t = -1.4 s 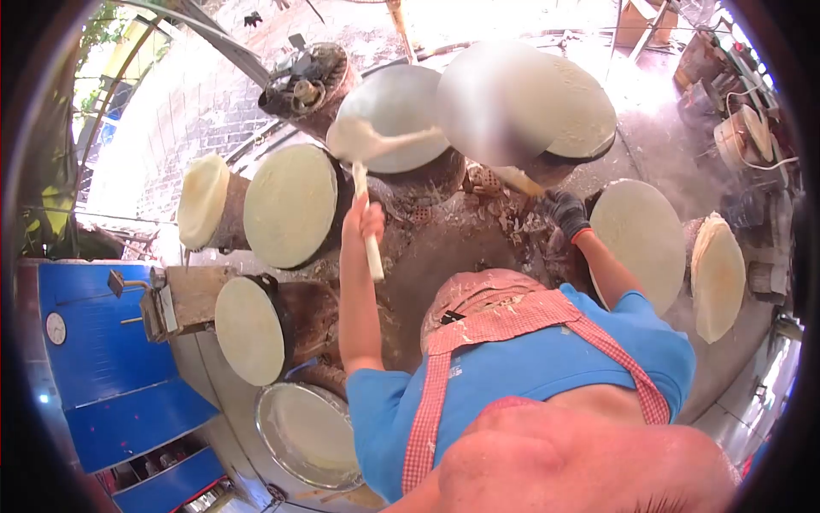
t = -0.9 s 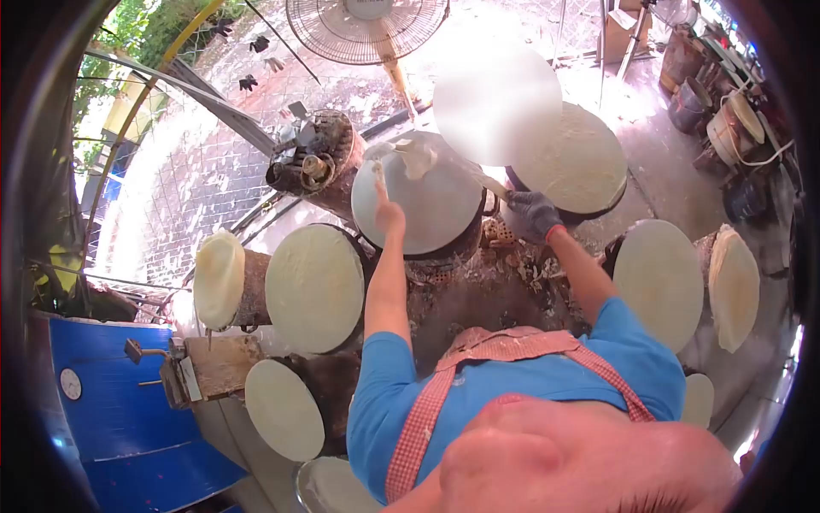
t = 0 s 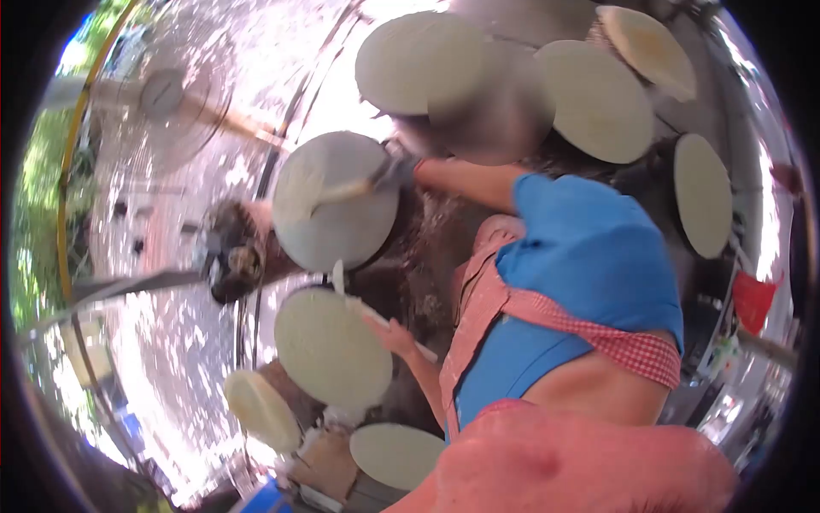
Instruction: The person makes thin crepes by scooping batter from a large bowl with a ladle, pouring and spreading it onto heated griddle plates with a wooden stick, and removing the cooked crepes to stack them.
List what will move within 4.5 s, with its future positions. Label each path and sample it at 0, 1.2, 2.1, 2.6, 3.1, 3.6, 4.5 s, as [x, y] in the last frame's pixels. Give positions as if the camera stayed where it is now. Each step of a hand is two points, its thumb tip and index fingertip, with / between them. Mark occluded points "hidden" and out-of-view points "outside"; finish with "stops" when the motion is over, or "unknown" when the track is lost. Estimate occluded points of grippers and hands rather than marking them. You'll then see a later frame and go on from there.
metal ladle with pale handle: [365, 312] [409, 326] [429, 344] [441, 355] [449, 371] [460, 401] [446, 318]
long flat wooden stick: [340, 192] [298, 174] [320, 228] [340, 226] [409, 220] [384, 255] [362, 143]
left hand: [393, 324]/[370, 320] [441, 321]/[416, 330] [458, 330]/[440, 342] [468, 341]/[450, 355] [472, 370]/[451, 370] [485, 406]/[472, 395] [474, 326]/[482, 339]
right hand: [378, 188]/[372, 181] [340, 151]/[341, 154] [336, 157]/[338, 154] [343, 157]/[340, 163] [462, 221]/[455, 211] [434, 238]/[428, 225] [404, 138]/[402, 149]

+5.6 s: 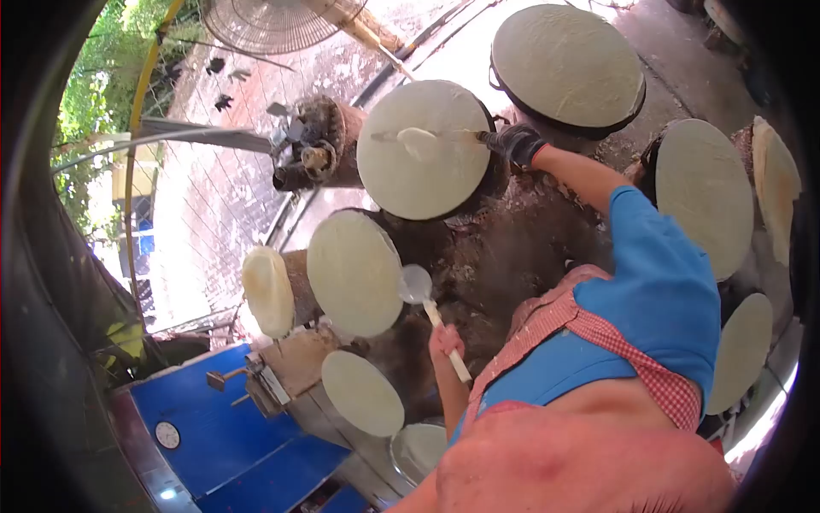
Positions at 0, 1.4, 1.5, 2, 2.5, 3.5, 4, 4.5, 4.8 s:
metal ladle with pale handle: [433, 314] [479, 230] [501, 191] [537, 85] [510, 98] [601, 39] [588, 37] [570, 34] [555, 44]
long flat wooden stick: [433, 135] [527, 154] [569, 130] [591, 101] [607, 97] [638, 58] [626, 60] [606, 55] [624, 61]
left hand: [436, 322]/[439, 337] [475, 227]/[477, 235] [501, 185]/[498, 199] [547, 85]/[545, 95] [508, 104]/[507, 117] [607, 39]/[604, 43] [596, 38]/[591, 44] [571, 29]/[567, 36] [545, 45]/[540, 53]
right hand: [488, 139]/[495, 122] [578, 203]/[574, 189] [607, 190]/[601, 181] [628, 159]/[629, 148] [629, 153]/[630, 146] [652, 110]/[649, 107] [641, 106]/[643, 100] [629, 107]/[624, 104] [633, 113]/[635, 110]

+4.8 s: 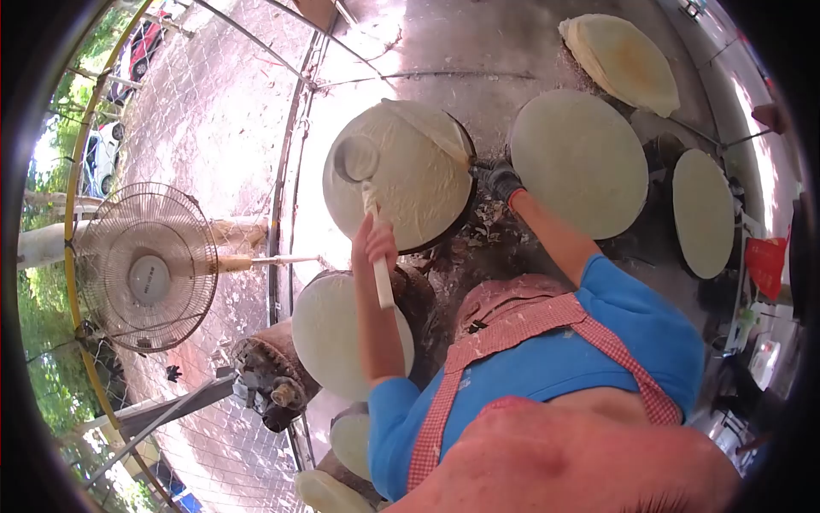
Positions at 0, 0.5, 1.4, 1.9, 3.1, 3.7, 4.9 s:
metal ladle with pale handle: [372, 209] [466, 270] [595, 329] [632, 342] [540, 473] [596, 501] [587, 492]
long flat wooden stick: [432, 133] [536, 187] [715, 319] [673, 283] [456, 456] [510, 481] [538, 506]
left hand: [365, 215]/[368, 233] [457, 291]/[478, 266] [585, 336]/[580, 351] [617, 355]/[626, 369] [545, 472]/[540, 471] [600, 500]/[592, 501] [591, 489]/[585, 484]
right hand: [472, 173]/[472, 165] [583, 246]/[579, 232] [690, 351]/[693, 351] [676, 341]/[681, 330] [482, 418]/[472, 410] [533, 451]/[529, 445] [558, 477]/[548, 471]

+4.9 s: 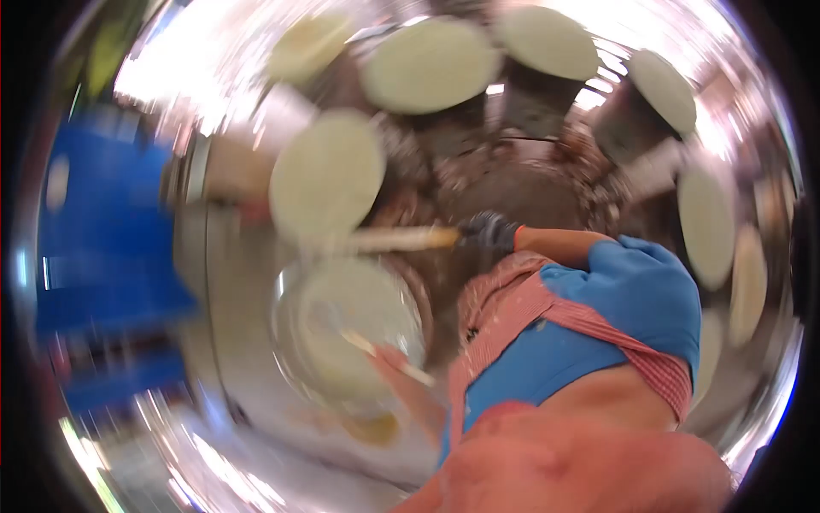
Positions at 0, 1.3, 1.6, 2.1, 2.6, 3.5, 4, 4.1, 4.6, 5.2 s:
metal ladle with pale handle: [361, 344] [606, 121] [617, 106] [632, 85] [599, 58] [598, 67] [597, 70] [592, 70] [574, 77] [689, 147]
long flat wooden stick: [384, 240] [677, 167] [700, 167] [697, 98] [674, 48] [658, 32] [674, 23] [676, 23] [697, 18] [758, 172]
large thin round crepe: [664, 92] [664, 92] [664, 92] [664, 92] [663, 97] [662, 98] [677, 87] [679, 85] [701, 100] [780, 264]
left hand: [370, 346]/[374, 337] [600, 127]/[603, 127] [612, 111]/[613, 110] [630, 93]/[633, 87] [598, 66]/[601, 63] [600, 74]/[602, 71] [598, 78]/[601, 76] [592, 77]/[595, 75] [573, 84]/[577, 82] [684, 148]/[682, 149]
right hand: [460, 245]/[460, 232] [681, 219]/[687, 220] [683, 196]/[685, 205] [695, 142]/[696, 146] [691, 87]/[692, 86] [690, 68]/[690, 68] [713, 69]/[711, 68] [715, 65]/[714, 66] [742, 76]/[743, 74] unknown

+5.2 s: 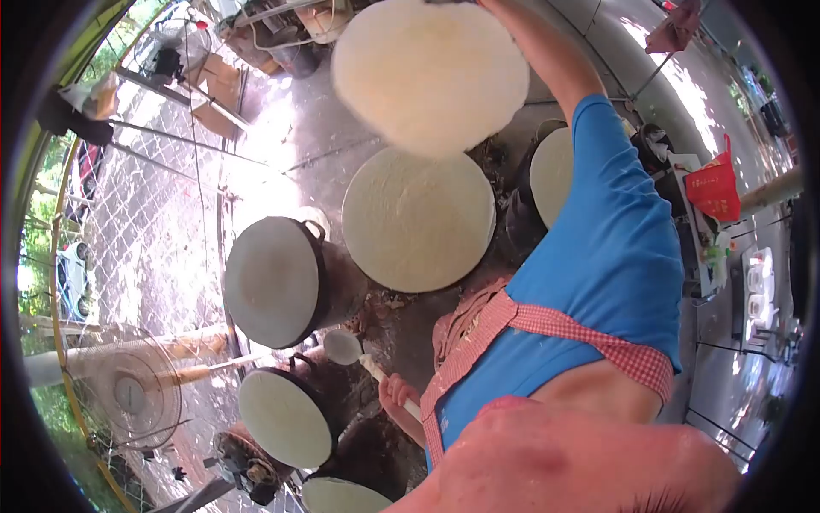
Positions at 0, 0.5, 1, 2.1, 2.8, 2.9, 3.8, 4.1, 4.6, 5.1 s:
metal ladle with pale handle: [373, 368] [370, 343] [399, 405] [589, 493] [575, 479] [583, 506] outside [426, 488] [259, 311] [230, 282]
long flat wooden stick: [324, 188] [425, 95] [422, 119] [534, 509] [550, 489] [550, 501] outside [429, 420] [290, 276] [278, 260]
large thin round crepe: [429, 77] [464, 66] [455, 84] stops
left hand: [379, 380]/[386, 392] [379, 358]/[385, 370] [409, 410]/[418, 421] [588, 488]/[587, 489] [573, 479]/[574, 474] [582, 506]/[587, 499] outside [428, 490]/[434, 496] [273, 314]/[256, 310] [251, 293]/[230, 285]
right hand: [388, 0]/outside [456, 93]/[455, 89] [452, 123]/[456, 114] [514, 509]/[508, 511] [538, 486]/[527, 483] [536, 495]/[526, 493] [487, 495]/[478, 491] [454, 376]/[449, 369] [350, 275]/[332, 260] [312, 266]/[318, 258]

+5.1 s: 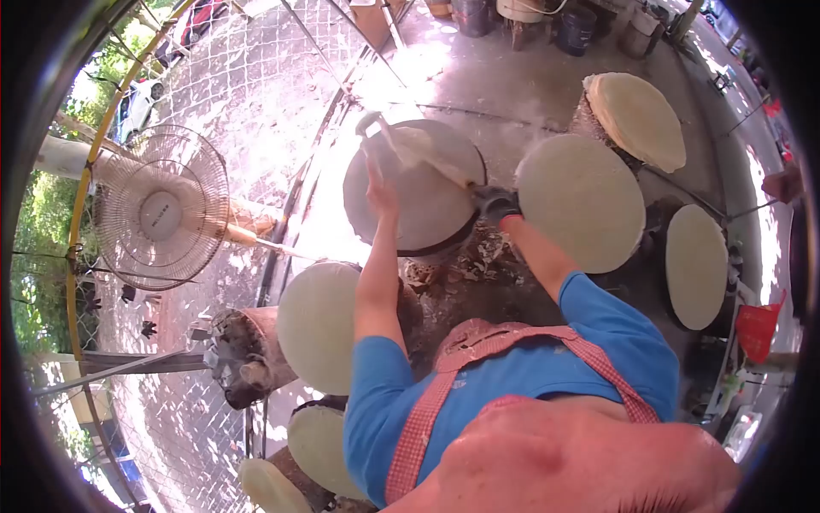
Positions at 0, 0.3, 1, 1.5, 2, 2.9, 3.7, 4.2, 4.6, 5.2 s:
metal ladle with pale handle: [373, 154] [345, 189] [367, 280] [375, 276] [369, 296] [375, 338] [374, 364] [370, 395] [387, 397] [399, 350]
long flat wooden stick: [438, 164] [415, 166] [407, 191] [440, 150] [402, 163] [395, 200] [510, 199] [467, 232] [454, 230] [482, 206]
left hand: [389, 180]/[370, 157] [361, 216]/[340, 194] [384, 310]/[368, 288] [391, 303]/[371, 282] [399, 327]/[374, 312] [409, 357]/[381, 352] [398, 385]/[375, 371] [393, 425]/[377, 403] [401, 423]/[400, 415] [409, 379]/[408, 392]
right hand: [476, 191]/[481, 187] [448, 190]/[445, 180] [446, 205]/[444, 200] [472, 161]/[469, 155] [452, 165]/[449, 167] [449, 168]/[450, 169] [578, 232]/[568, 222] [501, 276]/[497, 270] [477, 248]/[478, 236] [502, 242]/[501, 233]

